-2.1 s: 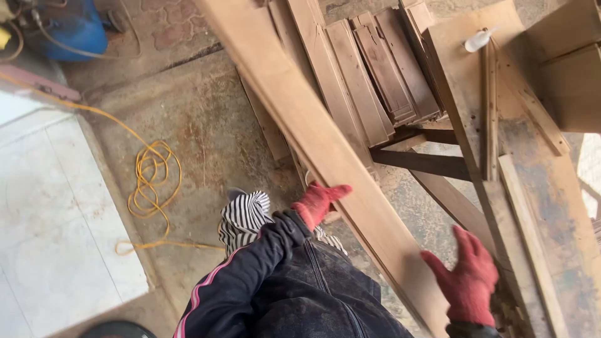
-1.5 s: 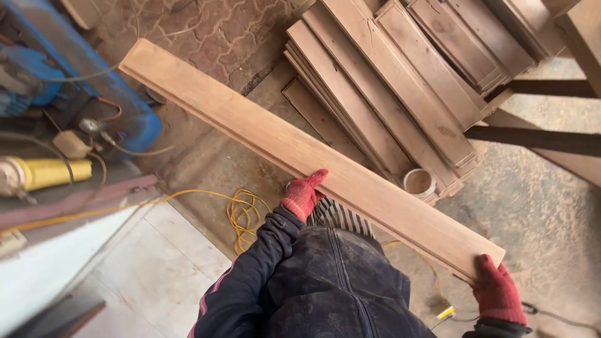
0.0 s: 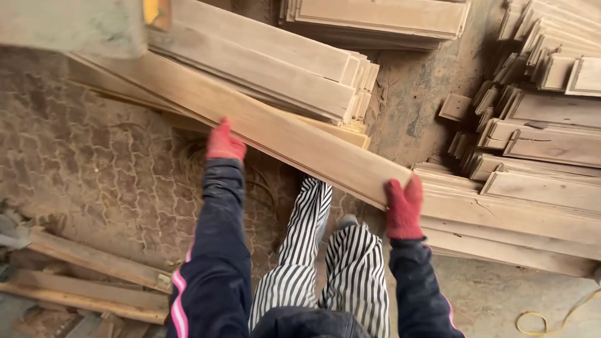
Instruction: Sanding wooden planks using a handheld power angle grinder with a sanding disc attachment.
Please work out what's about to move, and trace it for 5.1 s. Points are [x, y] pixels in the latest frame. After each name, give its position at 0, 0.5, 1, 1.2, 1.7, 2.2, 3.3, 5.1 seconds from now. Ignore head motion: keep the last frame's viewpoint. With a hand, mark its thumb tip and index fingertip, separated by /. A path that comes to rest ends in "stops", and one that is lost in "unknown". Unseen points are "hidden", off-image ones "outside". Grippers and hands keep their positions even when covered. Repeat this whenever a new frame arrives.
long tan wooden plank: [239, 117] [232, 85] [237, 105] [236, 124] [261, 140] [258, 134] [247, 133] [247, 51]
left hand: [223, 118]/[221, 125] [221, 54]/[194, 30] [278, 63]/[256, 67] [261, 71]/[248, 58] [240, 107]/[211, 121] [235, 87]/[207, 102] [275, 94]/[266, 94] [226, 87]/[218, 93]
right hand: [390, 177]/[401, 169] [358, 128]/[374, 119] [363, 123]/[375, 115] [362, 113]/[369, 111] [340, 118]/[351, 110] [343, 124]/[352, 116] [348, 151]/[357, 145] [364, 202]/[369, 200]

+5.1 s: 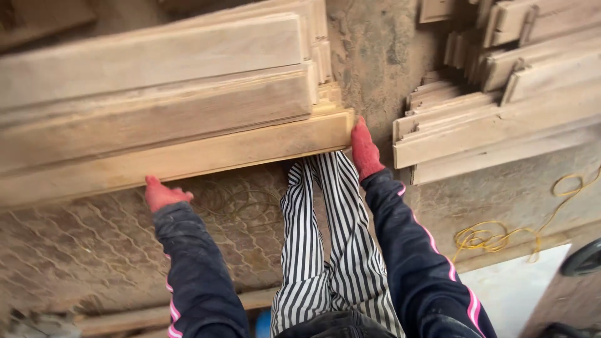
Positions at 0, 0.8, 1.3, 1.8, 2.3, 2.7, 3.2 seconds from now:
left hand: [146, 175]/[151, 182] [247, 83]/[224, 87] [341, 76]/[316, 60] [357, 50]/[349, 54] [467, 4]/[456, 7] [449, 39]/[442, 44] outside
right hand: [356, 135]/[358, 127] [406, 188]/[400, 195] [450, 150]/[446, 149] [465, 160]/[459, 163] [485, 132]/[476, 136] [517, 117]/[515, 120] outside

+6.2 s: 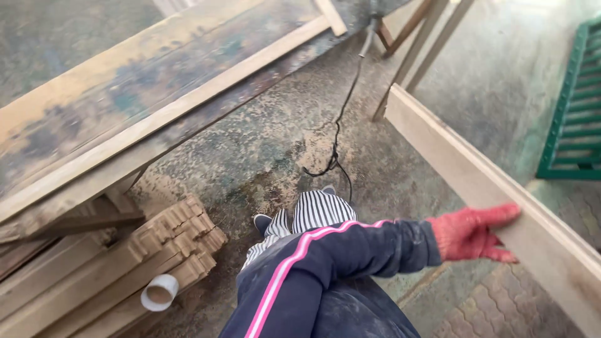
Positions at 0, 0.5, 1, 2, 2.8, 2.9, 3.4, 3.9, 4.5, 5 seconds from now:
pale wooden plank with a knot: [521, 225] [92, 198] [95, 106] [96, 136] [136, 124] [134, 124] [64, 121] outside stops
teal angle grinder with sanding disc: hidden hidden hidden hidden hidden hidden hidden outside outside [206, 24]
left hand: [512, 210]/[521, 207] [288, 144]/[289, 136] [131, 153]/[143, 158] [83, 211]/[57, 235] [59, 233]/[34, 240] [57, 232]/[34, 237] [70, 238]/[53, 241] [106, 211]/[71, 222] [189, 123]/[170, 126] [167, 109]/[152, 83]

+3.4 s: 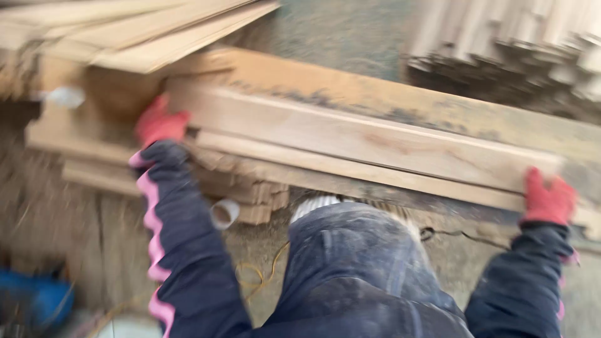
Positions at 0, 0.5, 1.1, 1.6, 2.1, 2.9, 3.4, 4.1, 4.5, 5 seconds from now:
pale wooden plank with a knot: [366, 139] [287, 114] stops
teal angle grinder with sanding disc: hidden outside outside [576, 235] [378, 190] [376, 199] [365, 184] [319, 154] [319, 155] [289, 140]
left hand: [184, 117]/[164, 97] [251, 151]/[220, 139] [398, 178]/[381, 159] [452, 237]/[451, 174] [384, 218]/[375, 162] [358, 199]/[371, 187] [331, 184]/[366, 180] [328, 167]/[321, 150] [322, 172]/[320, 152] [291, 149]/[291, 134]
right hand: [531, 169]/[546, 192] outside outside outside/[557, 230] [348, 249]/[369, 207] [342, 259]/[360, 213] [329, 253]/[348, 214] [288, 211]/[310, 189] [280, 205]/[305, 190] [257, 194]/[277, 177]

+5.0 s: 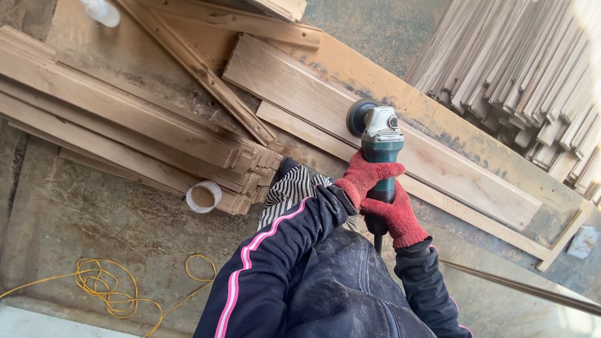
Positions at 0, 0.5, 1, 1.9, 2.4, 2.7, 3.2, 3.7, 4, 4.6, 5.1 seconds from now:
teal angle grinder with sanding disc: [381, 158] [334, 126] [276, 95] [327, 121] [431, 180] [445, 191] [356, 135] [264, 101] [271, 113] [280, 104] [268, 103]
left hand: [402, 169]/[384, 153] [356, 130]/[341, 123] [300, 90]/[287, 90] [351, 123]/[337, 118] [454, 187]/[433, 170] [468, 207]/[446, 185] [379, 138]/[365, 129] [288, 96]/[278, 93] [294, 105]/[285, 102] [303, 97]/[293, 92] [288, 98]/[278, 93]
right hand: [360, 203]/[376, 190] [323, 178]/[332, 171] [272, 146]/[284, 140] [320, 173]/[330, 166] [407, 221]/[413, 217] [422, 235]/[426, 232] [345, 185]/[354, 179] [266, 156]/[279, 146] [273, 169]/[287, 156] [278, 163]/[289, 150] [270, 162]/[282, 149]

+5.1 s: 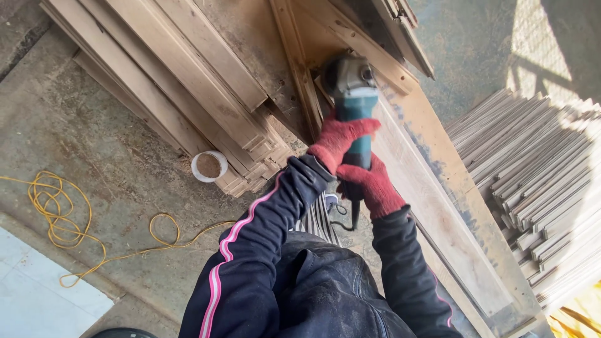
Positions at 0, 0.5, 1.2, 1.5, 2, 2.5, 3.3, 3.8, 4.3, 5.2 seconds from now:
teal angle grinder with sanding disc: [356, 117] [353, 123] [358, 111] [352, 121] [364, 131] [404, 172] [405, 186] [355, 116] [401, 178] [349, 138]
left hand: [377, 124]/[361, 111] [375, 131]/[360, 120] [382, 116]/[367, 106] [377, 127]/[360, 115] [389, 136]/[372, 123] [434, 183]/[411, 160] [429, 198]/[409, 175] [383, 121]/[360, 109] [427, 186]/[406, 166] [374, 142]/[355, 129]
right hand: [336, 170]/[346, 163] [333, 177]/[344, 170] [337, 166]/[350, 159] [336, 176]/[347, 168] [340, 183]/[352, 175] [377, 219]/[385, 211] [377, 232]/[385, 225] [338, 171]/[349, 164] [373, 221]/[380, 214] [331, 193]/[341, 181]

